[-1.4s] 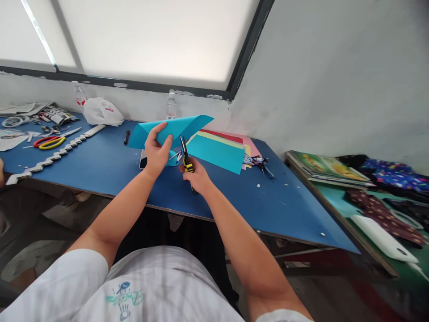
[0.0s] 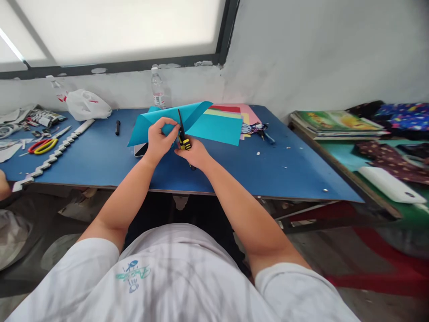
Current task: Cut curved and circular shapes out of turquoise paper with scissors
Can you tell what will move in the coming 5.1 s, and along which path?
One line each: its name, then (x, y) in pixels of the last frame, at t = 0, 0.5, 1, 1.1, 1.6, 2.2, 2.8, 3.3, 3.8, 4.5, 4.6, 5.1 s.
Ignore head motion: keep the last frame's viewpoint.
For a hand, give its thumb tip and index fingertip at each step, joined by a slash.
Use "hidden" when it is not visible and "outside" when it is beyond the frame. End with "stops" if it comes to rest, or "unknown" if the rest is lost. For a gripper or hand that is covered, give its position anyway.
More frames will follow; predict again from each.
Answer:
left hand: (180, 124)/(175, 126) (183, 126)/(176, 128) (185, 128)/(179, 129) (184, 127)/(178, 130) (185, 126)/(181, 128) (183, 127)/(181, 131) (183, 128)/(178, 134) (186, 129)/(180, 135) (185, 132)/(185, 127) (176, 123)/(175, 120) (177, 123)/(175, 121) (179, 124)/(173, 112)

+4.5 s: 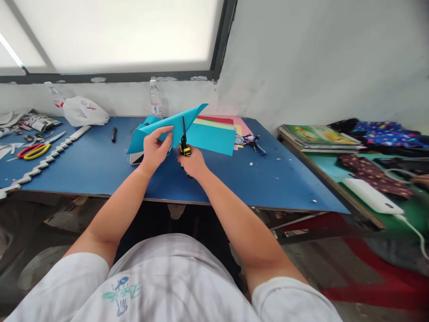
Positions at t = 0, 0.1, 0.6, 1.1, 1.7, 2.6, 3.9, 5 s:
left hand: (173, 133)/(172, 130) (174, 134)/(172, 131) (176, 135)/(170, 123) (176, 137)/(168, 120) (177, 137)/(167, 120) (174, 135)/(167, 119) (167, 132)/(164, 123) (160, 129)/(161, 121)

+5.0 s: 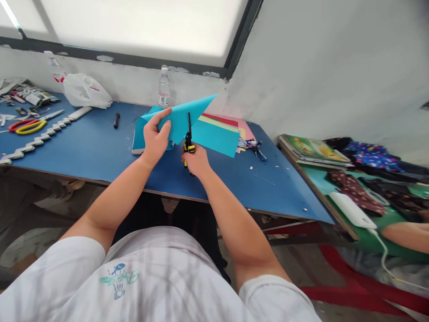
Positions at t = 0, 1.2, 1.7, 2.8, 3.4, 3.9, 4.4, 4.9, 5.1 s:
curled turquoise paper sheet: (176, 120) (181, 123) (182, 120) (187, 119) (188, 120) (190, 118) stops
left hand: (170, 119)/(170, 111) (179, 120)/(174, 117) (183, 123)/(180, 122) (184, 125)/(178, 115) (185, 129)/(179, 116) (187, 130)/(180, 117) (188, 131)/(182, 117) (185, 129)/(181, 115) (185, 128)/(180, 112)

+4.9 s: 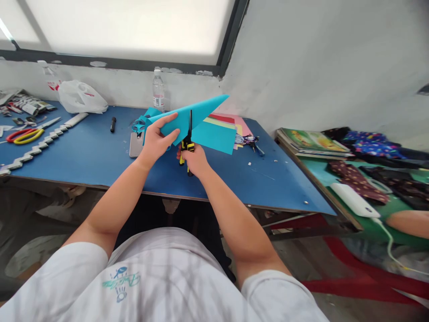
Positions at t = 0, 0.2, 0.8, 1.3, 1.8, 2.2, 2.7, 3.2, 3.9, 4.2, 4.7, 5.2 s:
left hand: (180, 130)/(175, 116) (179, 129)/(174, 113) (176, 127)/(172, 113) (175, 125)/(171, 114) (174, 125)/(171, 113) (171, 123)/(170, 115) (177, 124)/(172, 115) (179, 127)/(173, 115) stops

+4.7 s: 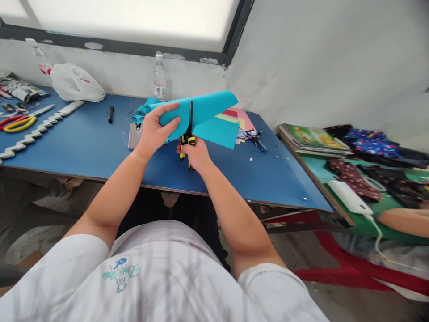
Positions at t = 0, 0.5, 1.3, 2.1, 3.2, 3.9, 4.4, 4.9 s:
curled turquoise paper sheet: (188, 112) (187, 113) (187, 112) (196, 122) (200, 119) stops
black and yellow scissors: (188, 135) (188, 136) (188, 136) (197, 146) (201, 148) stops
left hand: (182, 120)/(176, 107) (181, 118)/(174, 105) (181, 119)/(175, 105) (187, 130)/(186, 111) (190, 141)/(195, 111) (188, 143)/(195, 111) (188, 143)/(197, 111) (185, 145)/(193, 113)
right hand: (177, 147)/(180, 141) (178, 148)/(180, 143) (179, 148)/(180, 144) (190, 160)/(187, 155) (191, 161)/(188, 155) stops

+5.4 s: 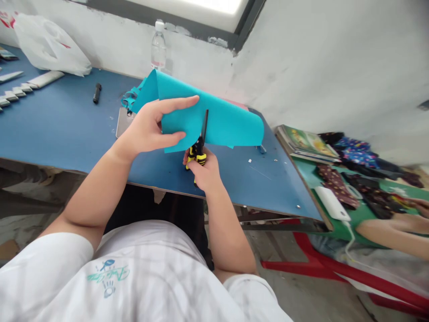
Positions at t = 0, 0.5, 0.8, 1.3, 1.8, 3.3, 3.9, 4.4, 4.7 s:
curled turquoise paper sheet: (200, 115) (200, 115) (201, 120) (201, 135) (198, 144) (195, 143) (193, 142) stops
black and yellow scissors: (199, 148) (198, 149) (198, 149) (194, 163) (193, 173) stops
left hand: (183, 138)/(194, 101) (179, 140)/(196, 102) (180, 141)/(192, 98) (181, 149)/(171, 140) (183, 159)/(163, 167) (197, 174)/(165, 182) (184, 161)/(154, 181) (192, 173)/(152, 180) (190, 176)/(153, 178)
right hand: (187, 162)/(186, 156) (187, 162)/(185, 157) (187, 164)/(185, 159) (180, 178)/(179, 173) (174, 193)/(172, 187) (175, 194)/(174, 192) stops

